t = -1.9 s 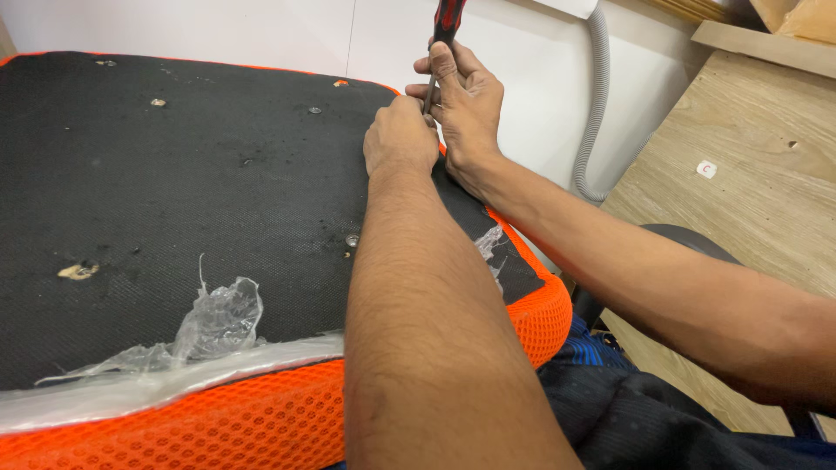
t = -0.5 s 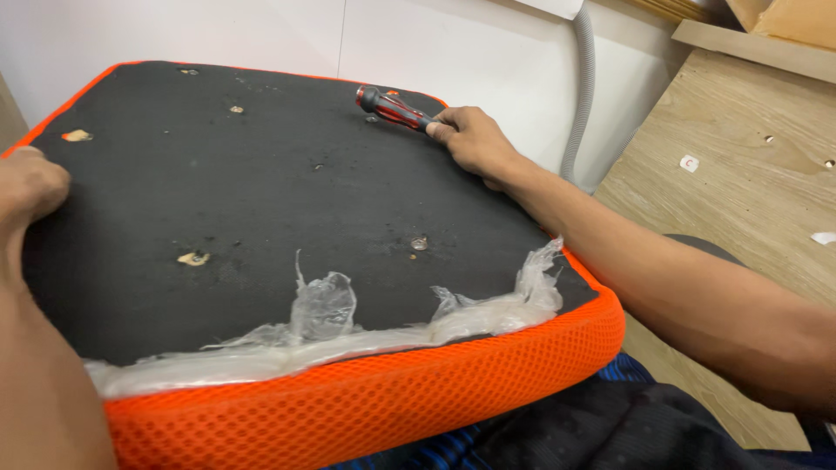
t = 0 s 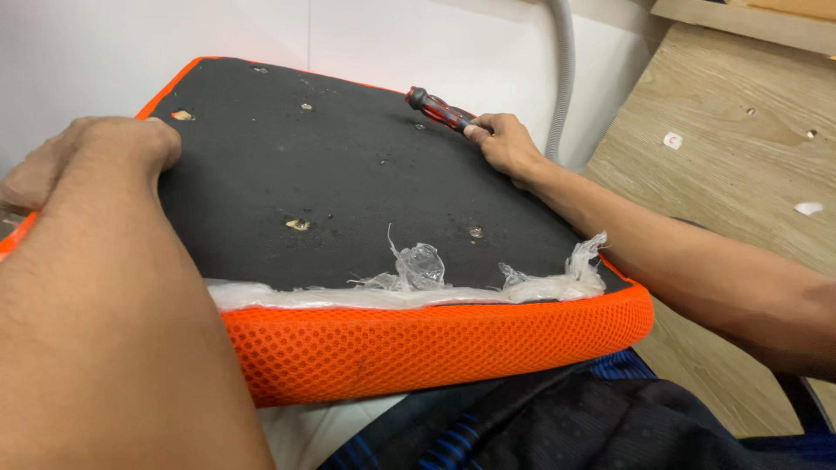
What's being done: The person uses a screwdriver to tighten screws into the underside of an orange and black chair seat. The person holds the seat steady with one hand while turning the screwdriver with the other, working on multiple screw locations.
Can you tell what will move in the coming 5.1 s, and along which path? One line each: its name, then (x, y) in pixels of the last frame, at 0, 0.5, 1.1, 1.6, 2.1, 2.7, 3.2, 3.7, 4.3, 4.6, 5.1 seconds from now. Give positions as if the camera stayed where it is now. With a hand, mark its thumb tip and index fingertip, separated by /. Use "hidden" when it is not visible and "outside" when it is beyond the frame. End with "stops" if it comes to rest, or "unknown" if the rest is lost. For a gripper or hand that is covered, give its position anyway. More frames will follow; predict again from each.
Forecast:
orange and black chair seat: (346, 228) (348, 257) (350, 212) (350, 212) (339, 236) (341, 251) (330, 240) (334, 232) (297, 234) stops
red and black screwdriver: (457, 120) (330, 217) (312, 252) (315, 244) (383, 141) (365, 226) (347, 213) (396, 118) (460, 123) (468, 130) (485, 122)
left hand: (159, 152)/(126, 158) (161, 111)/(119, 117) (161, 108)/(109, 115) (174, 117)/(114, 125) (192, 138)/(133, 153) (214, 150)/(164, 130) (176, 179)/(125, 186) (215, 142)/(171, 130) (439, 201)/(427, 185) (418, 193)/(414, 187) (420, 191)/(415, 185)
right hand: (468, 129)/(468, 133) (366, 224)/(350, 215) (358, 261)/(333, 241) (353, 256)/(327, 225) (396, 158)/(388, 164) (400, 236)/(383, 224) (383, 225)/(370, 213) (422, 143)/(402, 135) (461, 140)/(444, 130) (472, 149)/(451, 157) (487, 143)/(461, 151)

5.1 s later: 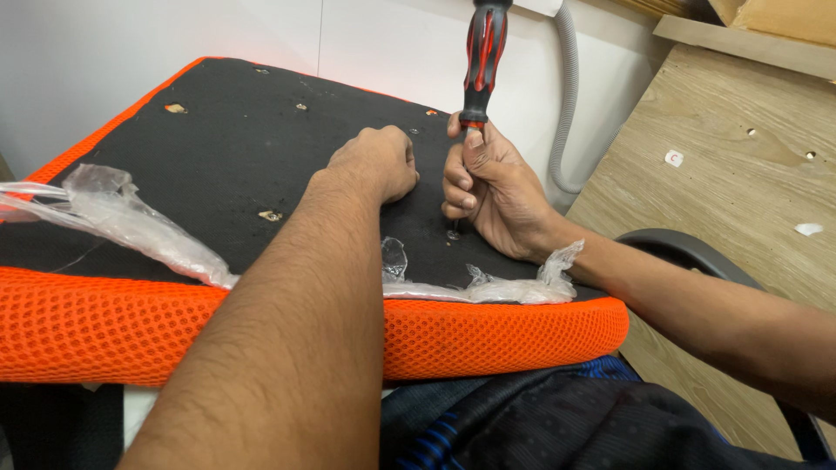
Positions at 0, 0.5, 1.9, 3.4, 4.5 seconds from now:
red and black screwdriver: (475, 104) (474, 110) (497, 102) (479, 103) (489, 106)
left hand: (413, 176)/(409, 171) (446, 211)/(453, 210) (473, 225)/(482, 214) (472, 206)/(475, 202) (469, 223)/(467, 209)
right hand: (477, 126)/(452, 134) (471, 144)/(454, 142) (477, 42)/(506, 93) (476, 36)/(483, 83) outside/(491, 53)

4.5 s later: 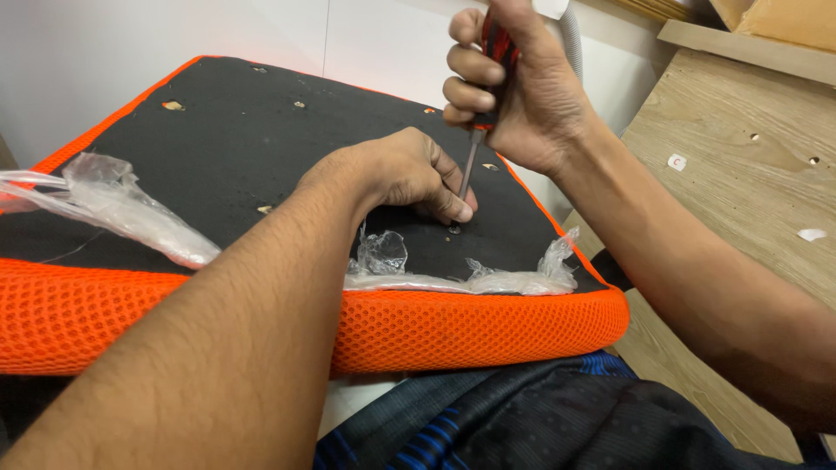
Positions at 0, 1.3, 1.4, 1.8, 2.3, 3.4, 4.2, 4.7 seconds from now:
red and black screwdriver: (489, 104) (493, 102) (488, 100) (491, 114) (488, 124) (491, 124) (468, 133) (478, 134)
left hand: (468, 223)/(466, 209) (483, 187)/(487, 190) (483, 187)/(484, 192) (480, 208)/(483, 205) (474, 218)/(477, 209) (476, 217)/(473, 213) (476, 203)/(474, 201) (469, 216)/(465, 208)
right hand: outside/(490, 52) outside/(494, 11) outside/(502, 11) outside/(520, 23) outside/(510, 35) (512, 7)/(489, 56) outside/(480, 54) outside/(491, 55)

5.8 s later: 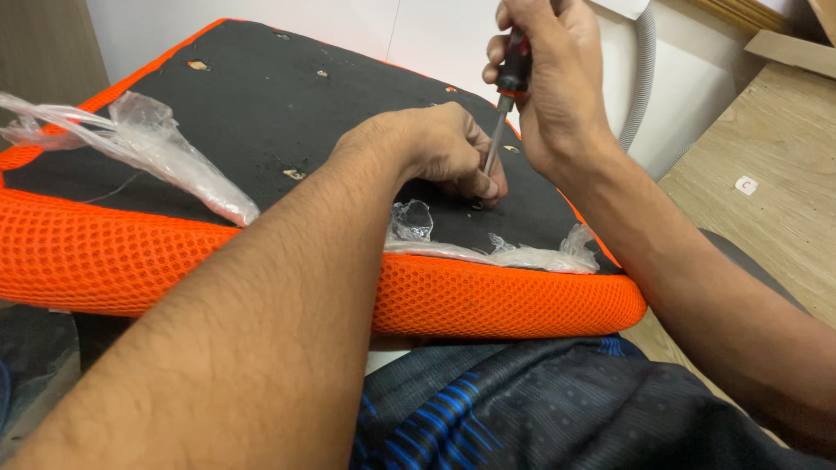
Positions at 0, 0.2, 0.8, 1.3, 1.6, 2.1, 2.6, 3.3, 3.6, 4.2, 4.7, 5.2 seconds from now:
red and black screwdriver: (512, 84) (522, 106) (512, 109) (516, 89) (521, 87) (521, 86) (506, 82) (518, 77) (525, 97) (527, 90) (521, 79) (520, 88)
left hand: (491, 200)/(497, 195) (493, 203)/(496, 199) (495, 195)/(493, 188) (487, 201)/(474, 196) (493, 206)/(473, 194) (495, 209)/(471, 198) (488, 206)/(490, 194) (506, 179)/(501, 183) (503, 191)/(494, 183) (498, 190)/(489, 188) (494, 192)/(480, 185) (500, 192)/(494, 187)
right hand: outside/(525, 35) outside/(534, 25) outside/(534, 35) outside/(534, 23) outside/(523, 31) outside/(520, 34) outside/(509, 55) outside/(530, 26) outside/(552, 39) outside/(541, 36) outside/(523, 26) outside/(537, 57)

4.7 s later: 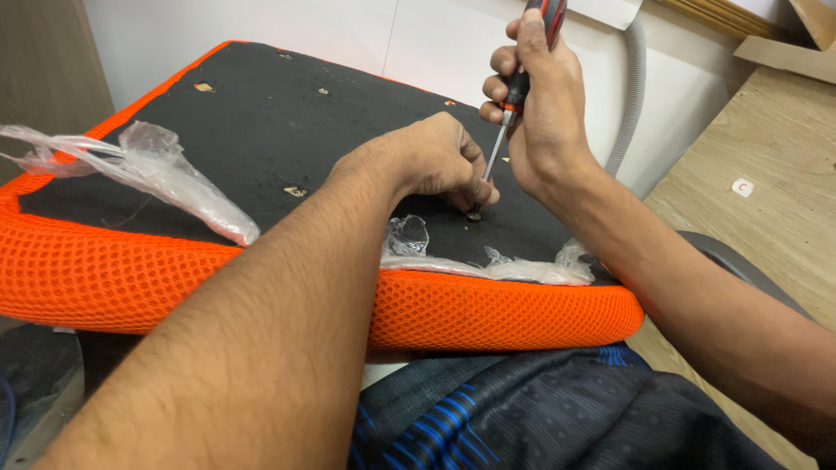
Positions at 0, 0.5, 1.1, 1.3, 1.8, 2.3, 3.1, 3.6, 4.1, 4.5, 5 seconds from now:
red and black screwdriver: (516, 94) (514, 103) (515, 104) (517, 112) (516, 115) (514, 117) (496, 99) (516, 103) (522, 108) (519, 108) (514, 110)
left hand: (493, 204)/(478, 197) (498, 203)/(493, 198) (496, 211)/(479, 196) (498, 195)/(491, 193) (498, 197)/(484, 188) (495, 202)/(484, 189) (501, 191)/(498, 191) (504, 199)/(499, 202) (504, 202)/(487, 200) (500, 202)/(485, 199) (501, 209)/(478, 198)
right hand: (542, 15)/(516, 43) (539, 17)/(530, 72) (578, 21)/(516, 67) outside/(545, 82) (552, 17)/(528, 77) (579, 7)/(529, 77) (503, 29)/(490, 51) (517, 19)/(517, 75) (546, 12)/(534, 81) (519, 28)/(529, 91) (551, 16)/(518, 64)

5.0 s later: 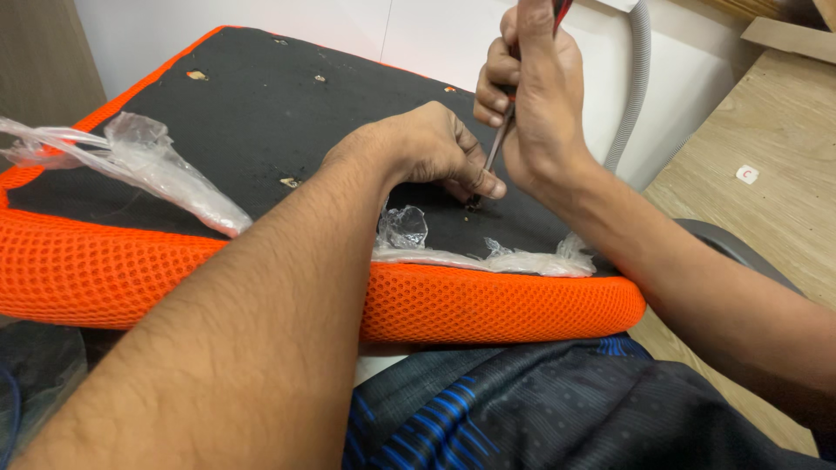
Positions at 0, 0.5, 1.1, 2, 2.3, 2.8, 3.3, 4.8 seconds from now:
red and black screwdriver: (513, 97) (504, 87) (507, 85) (500, 82) (515, 81) (514, 82) (514, 85) (520, 90)
left hand: (500, 198)/(477, 188) (496, 182)/(484, 179) (496, 187)/(491, 186) (498, 184)/(488, 187) (498, 192)/(483, 185) (498, 200)/(482, 195) (501, 186)/(492, 184) (500, 193)/(496, 185)
right hand: outside/(518, 48) (554, 14)/(504, 41) (551, 12)/(500, 43) (557, 14)/(501, 46) (567, 1)/(506, 36) (575, 12)/(512, 42) (569, 12)/(511, 45) (538, 8)/(529, 69)

